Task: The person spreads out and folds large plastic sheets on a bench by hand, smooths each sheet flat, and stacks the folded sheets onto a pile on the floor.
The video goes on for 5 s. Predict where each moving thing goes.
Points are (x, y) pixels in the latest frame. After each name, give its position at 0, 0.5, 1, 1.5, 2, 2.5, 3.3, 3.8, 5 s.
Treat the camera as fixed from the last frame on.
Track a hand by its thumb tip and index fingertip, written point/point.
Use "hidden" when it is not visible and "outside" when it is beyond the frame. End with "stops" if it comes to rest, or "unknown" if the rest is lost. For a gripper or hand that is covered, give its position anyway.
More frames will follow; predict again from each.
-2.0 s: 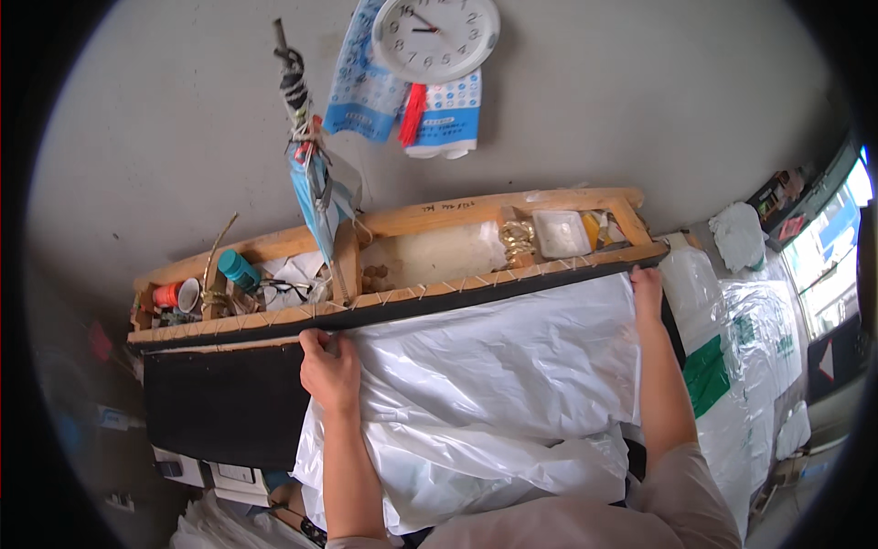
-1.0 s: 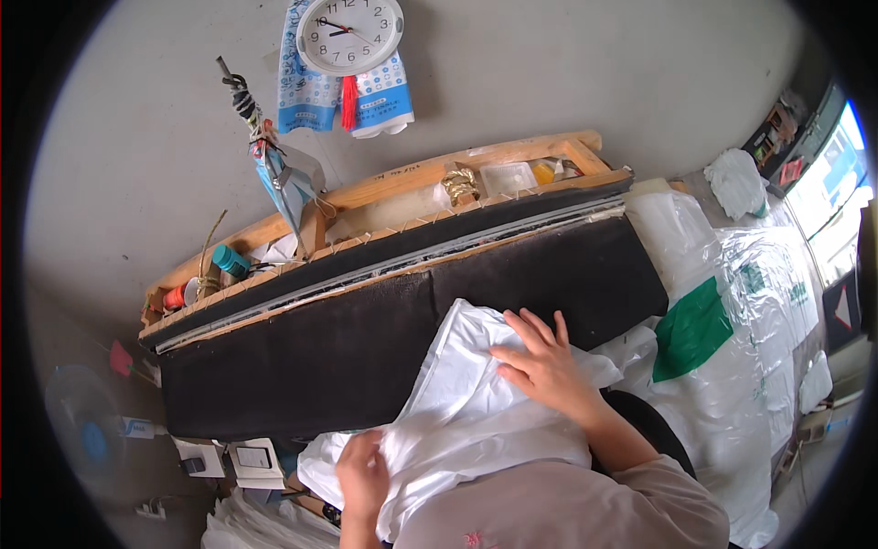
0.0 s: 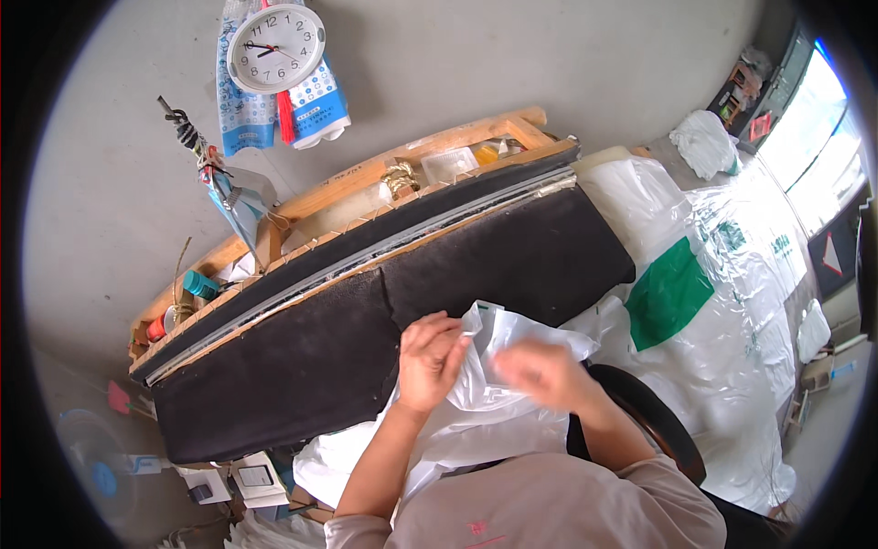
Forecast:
white plastic sheet: (473, 398) (427, 437) (409, 465) (766, 394) (496, 367) (472, 354) (489, 317) (487, 312) (576, 319)
white plastic sheet with green print: (713, 281) (713, 281) (713, 281) (713, 281) (713, 281) (713, 281) (713, 281) (724, 243) (728, 218)
left hand: (464, 343)/(461, 341) (303, 477)/(309, 465) (458, 400)/(462, 362) (571, 449)/(573, 449) (269, 373)/(281, 363) (205, 386)/(203, 398) (303, 352)/(271, 334) (309, 345)/(276, 331) (585, 190)/(589, 191)
right hand: (505, 395)/(497, 370) (563, 341)/(558, 334) (603, 265)/(598, 258) (817, 334)/(818, 330) (540, 231)/(552, 206) (640, 253)/(653, 243) (684, 300)/(691, 290) (716, 278)/(728, 274) (675, 282)/(691, 260)

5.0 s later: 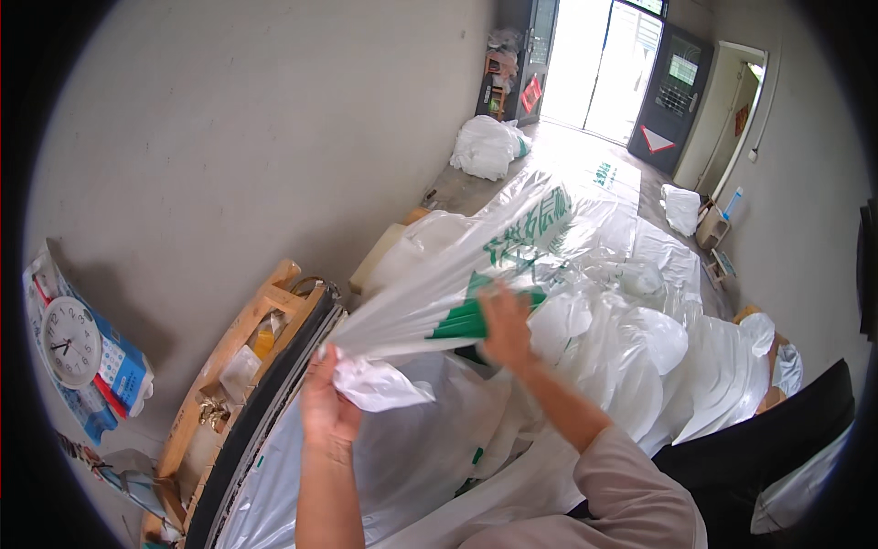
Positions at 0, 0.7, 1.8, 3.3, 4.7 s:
white plastic sheet: (405, 460) (405, 460) (405, 460) outside hidden
white plastic sheet with green print: (487, 268) (448, 335) (287, 486) outside (315, 547)
left hand: (333, 348)/(341, 341) (291, 432)/(280, 435) outside outside outside
right hand: (492, 332)/(493, 304) (499, 344)/(489, 334) (450, 351)/(411, 313) (297, 545)/(276, 541) (371, 383)/(370, 366)

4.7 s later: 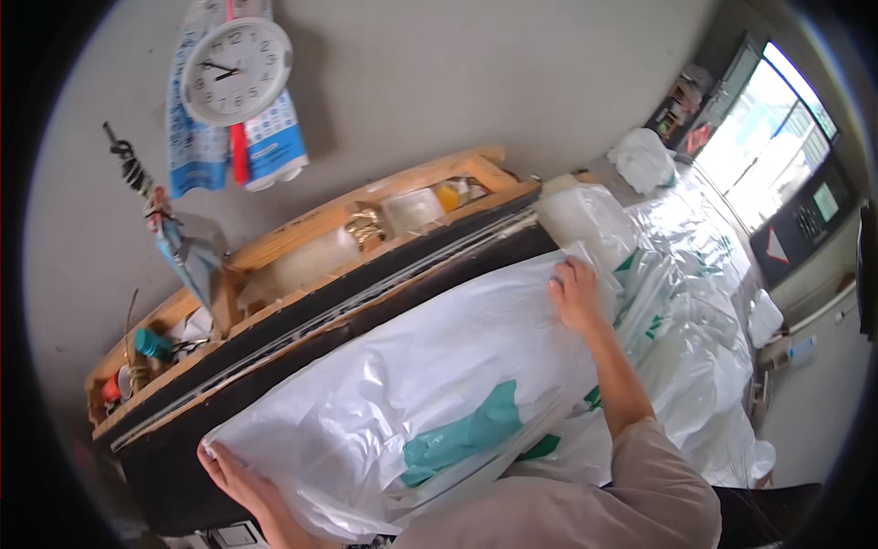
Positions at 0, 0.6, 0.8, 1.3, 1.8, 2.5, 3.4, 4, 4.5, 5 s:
white plastic sheet: hidden (423, 381) (425, 383) hidden hidden hidden hidden hidden hidden (444, 427)
white plastic sheet with green print: (446, 405) (495, 433) (497, 430) (461, 428) (355, 416) (390, 389) (401, 451) (430, 442) (439, 456) (617, 438)
left hand: (212, 443)/(206, 432) (163, 490)/(164, 492) (162, 498)/(159, 496) outside/(191, 543) (149, 429)/(146, 430) (144, 430)/(149, 428) (333, 410)/(299, 383) (366, 458)/(366, 457) (387, 441)/(373, 421) (121, 431)/(115, 423)
right hand: (544, 287)/(551, 273) (549, 310)/(562, 277) (535, 293)/(549, 261) (536, 247)/(536, 240) (553, 206)/(558, 206) (543, 192)/(548, 198) (396, 502)/(370, 494) (412, 387)/(399, 353) (402, 432)/(378, 416) (640, 203)/(646, 202)

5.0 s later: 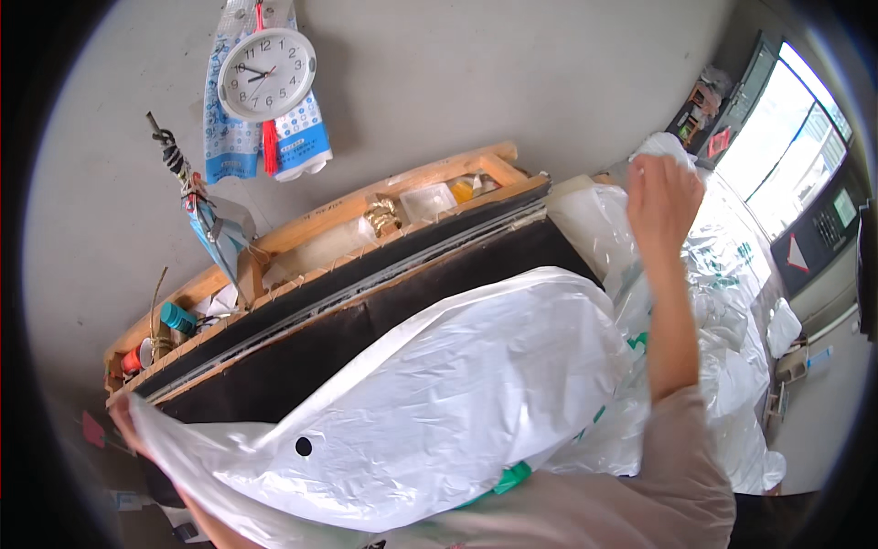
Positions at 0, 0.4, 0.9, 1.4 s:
white plastic sheet: (439, 405) (434, 380) (430, 363) (338, 389)
white plastic sheet with green print: (604, 412) (524, 415) (516, 424) (382, 458)
left hand: (130, 401)/(125, 394) (155, 437)/(159, 437) (155, 436)/(157, 435) (163, 426)/(172, 441)
right hand: (627, 182)/(633, 182) (546, 339)/(556, 330) (590, 334)/(598, 311) (446, 266)/(433, 253)

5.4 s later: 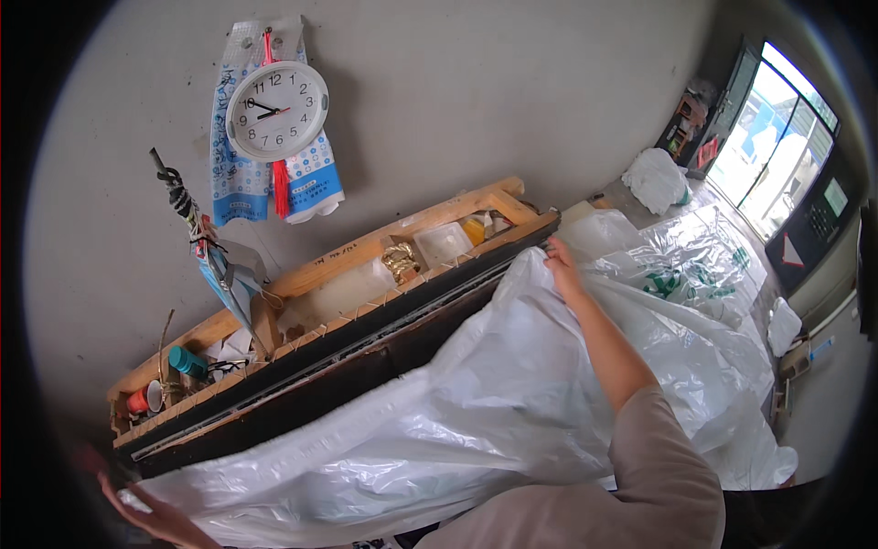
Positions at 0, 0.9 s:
white plastic sheet with green print: (480, 412) (504, 408)
left hand: (166, 467)/(138, 452) (222, 477)/(221, 475)
right hand: (545, 260)/(553, 238) (437, 448)/(417, 436)

